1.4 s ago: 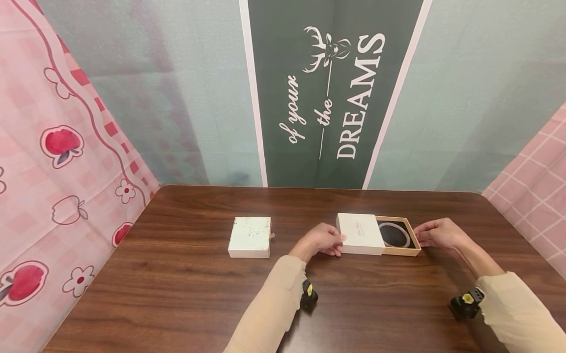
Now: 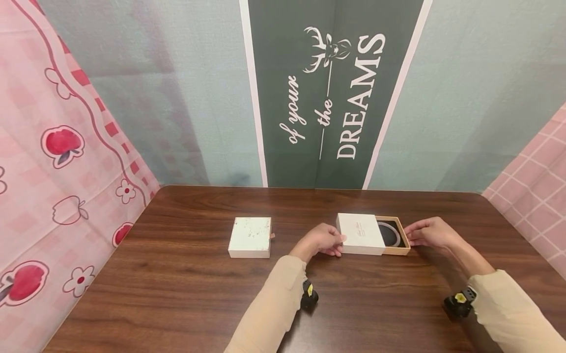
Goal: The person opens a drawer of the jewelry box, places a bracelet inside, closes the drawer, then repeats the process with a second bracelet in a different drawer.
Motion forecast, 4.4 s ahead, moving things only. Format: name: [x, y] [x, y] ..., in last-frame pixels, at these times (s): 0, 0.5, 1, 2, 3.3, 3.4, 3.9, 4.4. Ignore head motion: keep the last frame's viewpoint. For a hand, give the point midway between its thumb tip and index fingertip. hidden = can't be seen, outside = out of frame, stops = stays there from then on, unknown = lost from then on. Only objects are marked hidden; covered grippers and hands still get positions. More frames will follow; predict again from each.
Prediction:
tan drawer of white jewelry box: [393, 235] [391, 235] [389, 235] [385, 235] [381, 233] hidden hidden hidden
right hand: [415, 238] [412, 238] [410, 238] [401, 236] [392, 236] stops

